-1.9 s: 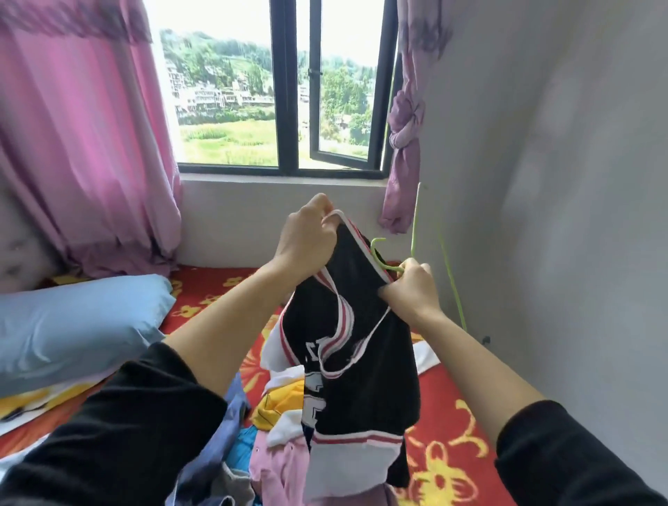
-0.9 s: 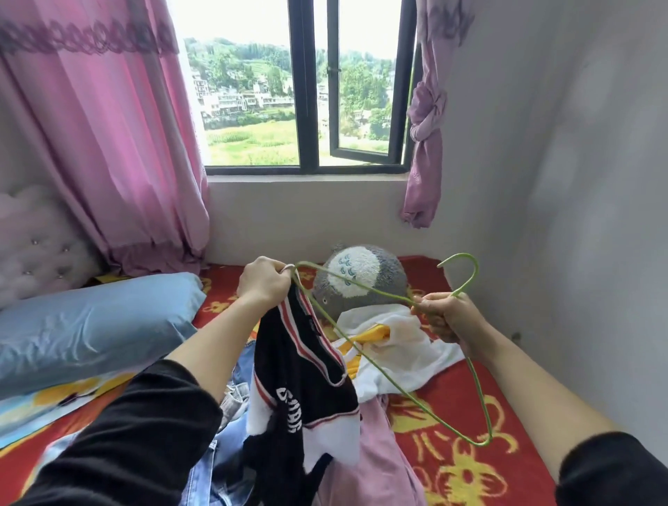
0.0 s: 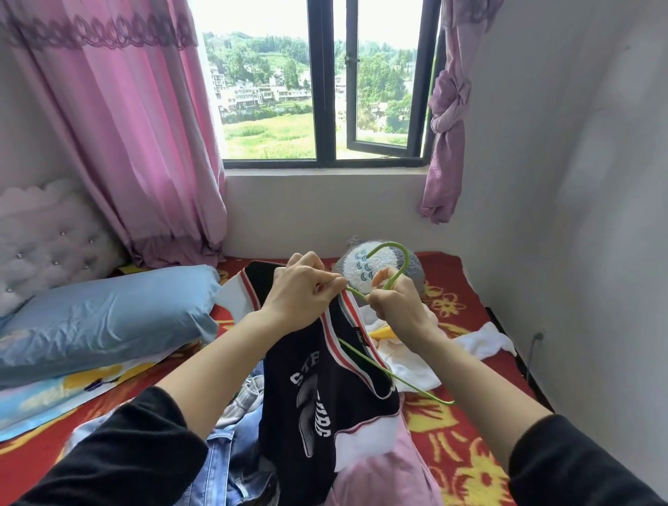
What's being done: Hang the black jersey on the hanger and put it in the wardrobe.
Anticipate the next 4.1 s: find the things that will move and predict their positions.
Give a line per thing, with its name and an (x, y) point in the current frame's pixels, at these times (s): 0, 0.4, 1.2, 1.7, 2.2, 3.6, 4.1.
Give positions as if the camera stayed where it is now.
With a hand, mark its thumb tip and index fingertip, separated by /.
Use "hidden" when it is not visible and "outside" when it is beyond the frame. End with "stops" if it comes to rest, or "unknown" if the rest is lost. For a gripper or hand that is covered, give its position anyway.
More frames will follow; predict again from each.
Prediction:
black number 23 jersey: (318, 386) (308, 392) (323, 392) (302, 386) (315, 383) hidden hidden
green wire hanger: (360, 323) (355, 329) (361, 334) (307, 307) (312, 285) hidden hidden
left hand: (344, 277)/(347, 276) (343, 292)/(326, 302) (351, 278)/(305, 291) (291, 262)/(267, 288) (293, 244)/(277, 272) unknown
right hand: (373, 303)/(375, 292) (384, 305)/(383, 290) (370, 365)/(371, 371) (423, 363)/(421, 363) (387, 289)/(389, 283) unknown

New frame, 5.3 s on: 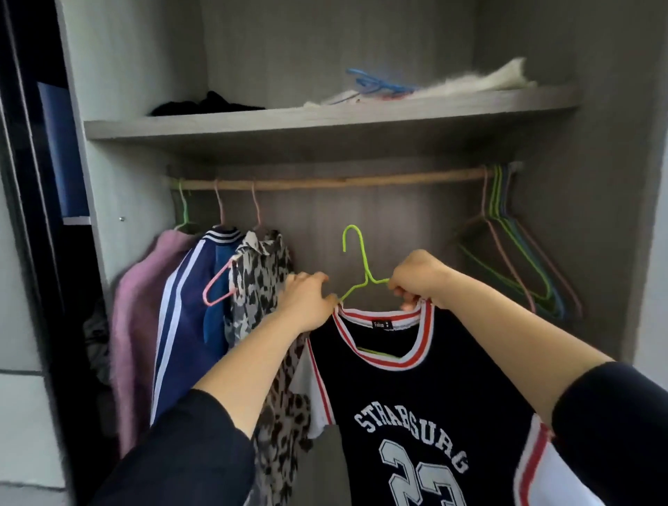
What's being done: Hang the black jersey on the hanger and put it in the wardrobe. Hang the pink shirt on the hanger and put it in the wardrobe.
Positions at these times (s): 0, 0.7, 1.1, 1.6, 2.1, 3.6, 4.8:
black number 23 jersey: (417, 417) (306, 284) (277, 287) (283, 261) (283, 261) (283, 261) hidden
green wire hanger: (373, 305) (299, 220) (279, 227) (283, 228) (283, 228) (283, 228) hidden
pink wire hanger: (496, 245) (496, 245) (496, 245) (496, 245) (485, 218) (467, 334) hidden
left hand: (336, 292)/(324, 275) (272, 206)/(272, 174) (266, 199)/(274, 172) (309, 186)/(303, 158) (386, 203)/(386, 167) (413, 264)/(410, 236) unknown
right hand: (396, 287)/(398, 293) (319, 218)/(319, 224) (289, 233)/(285, 234) (340, 235)/(336, 237) (468, 227)/(471, 217) (445, 286)/(441, 292) unknown

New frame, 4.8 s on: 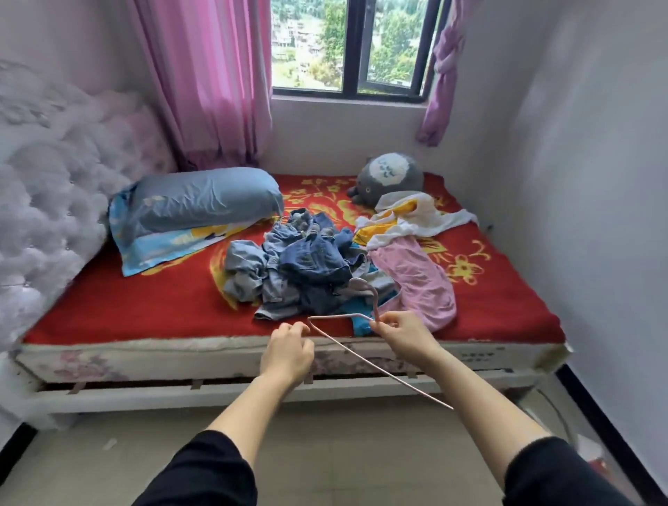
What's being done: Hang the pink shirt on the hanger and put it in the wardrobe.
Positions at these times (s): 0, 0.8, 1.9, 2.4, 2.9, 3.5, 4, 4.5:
pink button-up shirt: (415, 280) (415, 280) (415, 280) (422, 255) (448, 219) (453, 164) (422, 211) (429, 213)
pink wire hanger: (376, 339) (448, 262) (440, 266) (448, 241) (478, 178) (521, 105) (485, 169) (463, 188)
left hand: (305, 334)/(307, 327) (391, 257)/(389, 256) (412, 268)/(415, 270) (429, 235)/(430, 229) (440, 196)/(442, 195) (450, 99)/(440, 105) (427, 138)/(423, 148) (439, 134)/(424, 152)
right hand: (367, 318)/(371, 333) (443, 249)/(446, 257) (439, 269)/(441, 268) (446, 240)/(443, 239) (467, 171)/(466, 174) (511, 109)/(513, 108) (496, 150)/(497, 156) (468, 172)/(474, 181)

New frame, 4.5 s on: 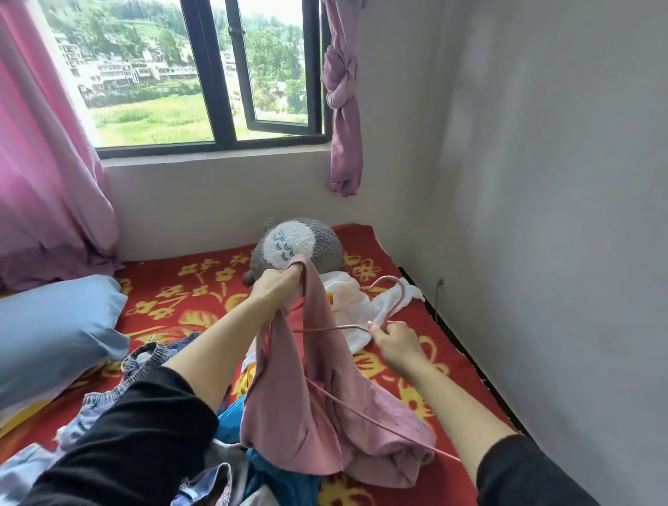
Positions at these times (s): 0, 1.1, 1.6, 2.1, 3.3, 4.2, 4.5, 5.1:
pink button-up shirt: (318, 391) (310, 408) (307, 407) (310, 398) (332, 370) (331, 375) (321, 338) (311, 262)
pink wire hanger: (365, 360) (338, 393) (321, 395) (327, 387) (318, 369) (332, 303) (325, 249) (326, 126)
left hand: (298, 257)/(285, 284) (277, 336)/(284, 336) (268, 338)/(269, 345) (260, 331)/(253, 332) (253, 301)/(263, 293) (263, 305)/(270, 294) (252, 262)/(262, 248) (187, 146)/(170, 175)
right hand: (370, 322)/(382, 348) (326, 351)/(320, 364) (308, 334)/(307, 351) (324, 324)/(322, 332) (394, 324)/(387, 320) (373, 305)/(360, 295) (390, 272)/(389, 242) (398, 125)/(400, 143)

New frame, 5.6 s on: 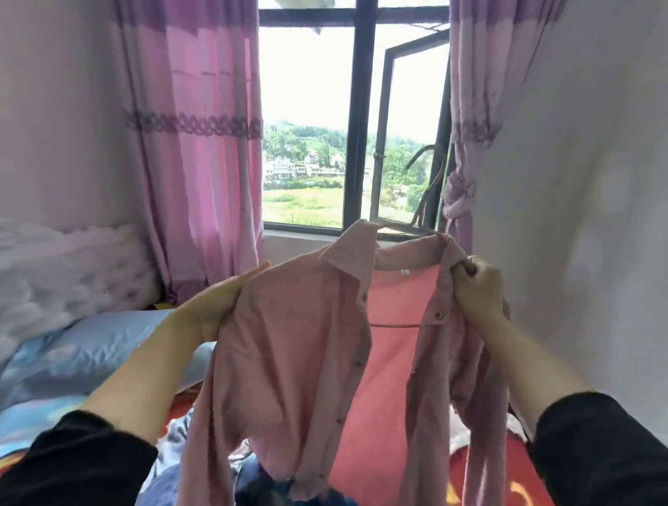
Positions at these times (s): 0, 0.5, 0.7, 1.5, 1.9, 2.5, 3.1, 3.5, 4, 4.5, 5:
pink button-up shirt: (360, 370) (269, 443) outside hidden hidden hidden hidden hidden hidden hidden hidden
pink wire hanger: (412, 266) (258, 273) (56, 267) hidden hidden hidden hidden hidden hidden hidden hidden
left hand: (273, 271)/(288, 289) (4, 339)/(34, 356) outside unknown
right hand: (459, 264)/(464, 281) (329, 248)/(339, 267) (196, 230)/(208, 256) unknown

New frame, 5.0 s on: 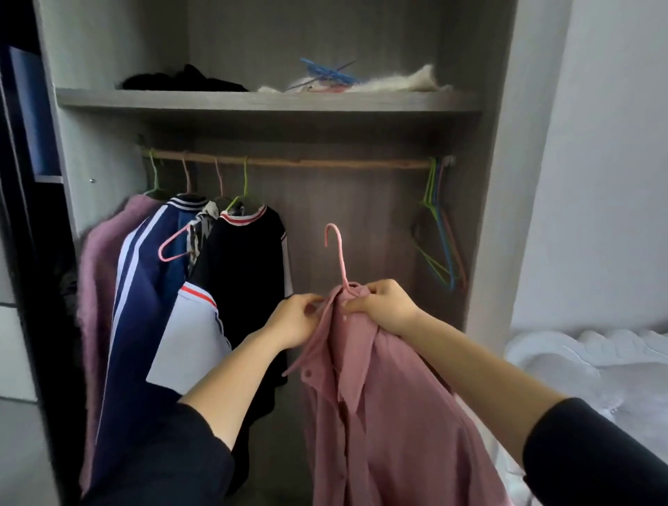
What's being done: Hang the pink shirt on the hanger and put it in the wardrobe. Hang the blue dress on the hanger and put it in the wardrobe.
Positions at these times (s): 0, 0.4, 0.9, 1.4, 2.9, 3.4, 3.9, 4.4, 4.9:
pink button-up shirt: (381, 412) (334, 304) (296, 267) (279, 272) (283, 222) (283, 222) (283, 222) (283, 222) hidden
pink wire hanger: (347, 303) (322, 214) (291, 194) (275, 203) (279, 198) (279, 198) (279, 198) hidden hidden
green wire hanger: (430, 224) (430, 224) (430, 224) (430, 224) (409, 218) (380, 238) (401, 305) outside hidden
left hand: (323, 308)/(329, 302) (291, 226)/(297, 205) (260, 187)/(263, 151) (255, 185)/(263, 152) (340, 194)/(333, 153) (343, 199)/(332, 153) (364, 256)/(362, 235) outside/(511, 494) unknown
right hand: (342, 307)/(348, 311) (319, 213)/(325, 217) (292, 197)/(293, 197) (273, 199)/(274, 207) (402, 195)/(408, 194) (373, 211)/(373, 214) (395, 274)/(392, 276) outside unknown

